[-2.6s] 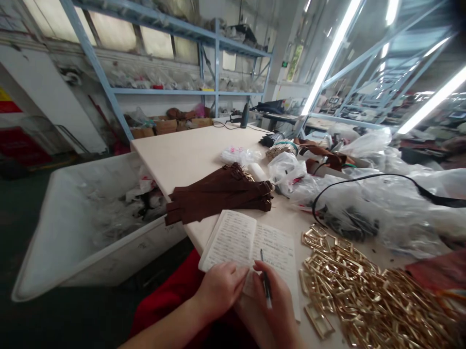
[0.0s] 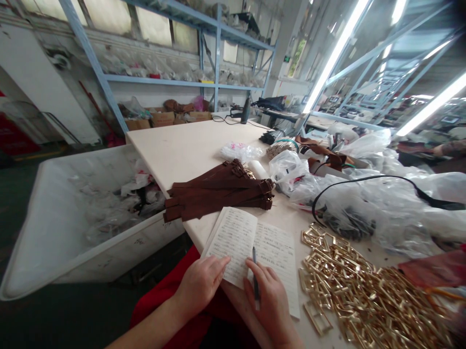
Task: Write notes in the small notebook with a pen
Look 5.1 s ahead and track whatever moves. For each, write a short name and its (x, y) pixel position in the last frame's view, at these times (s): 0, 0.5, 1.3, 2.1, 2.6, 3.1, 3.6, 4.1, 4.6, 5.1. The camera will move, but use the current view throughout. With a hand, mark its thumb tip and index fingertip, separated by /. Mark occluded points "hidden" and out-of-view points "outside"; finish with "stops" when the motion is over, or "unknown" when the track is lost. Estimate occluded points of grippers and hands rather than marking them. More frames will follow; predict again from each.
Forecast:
dark grey pen: (256, 276) (256, 276) (257, 276) (258, 277) (268, 277) (276, 271) (275, 269) (277, 270) (276, 270) (280, 272)
left hand: (222, 271)/(230, 261) (224, 271)/(232, 261) (228, 276)/(237, 267) (249, 278)/(253, 281) (253, 279)/(258, 282) (254, 279)/(260, 275) (255, 277)/(261, 273) (255, 279)/(259, 276) (255, 280)/(262, 274) (254, 282)/(260, 276)
right hand: (250, 279)/(245, 264) (251, 279)/(247, 264) (253, 280)/(247, 263) (254, 283)/(249, 264) (264, 280)/(259, 264) (270, 265)/(268, 266) (269, 263)/(266, 264) (271, 264)/(267, 267) stops

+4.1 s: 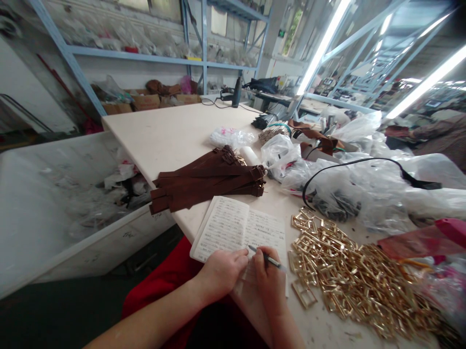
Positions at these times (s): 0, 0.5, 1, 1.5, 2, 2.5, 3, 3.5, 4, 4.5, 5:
dark grey pen: (266, 257) (265, 257) (269, 258) (268, 259) (271, 260) (272, 261) (274, 261) stops

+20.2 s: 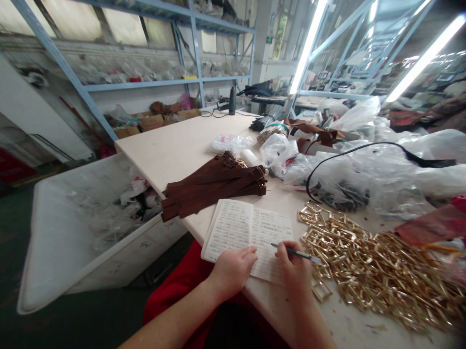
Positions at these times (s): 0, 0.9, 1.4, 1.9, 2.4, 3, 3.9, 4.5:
dark grey pen: (294, 252) (291, 252) (284, 247) (282, 245) (284, 254) (297, 266) (294, 256) (294, 255)
left hand: (251, 264)/(257, 259) (251, 263)/(256, 259) (243, 256)/(247, 255) (242, 256)/(247, 254) (243, 268)/(248, 266) (256, 282)/(260, 277) (253, 268)/(259, 263) (254, 266)/(259, 261)
right hand: (280, 244)/(281, 248) (278, 245)/(279, 249) (270, 238)/(274, 245) (269, 237)/(272, 238) (271, 246)/(273, 249) (285, 259)/(283, 259) (281, 250)/(282, 252) (283, 249)/(281, 250)

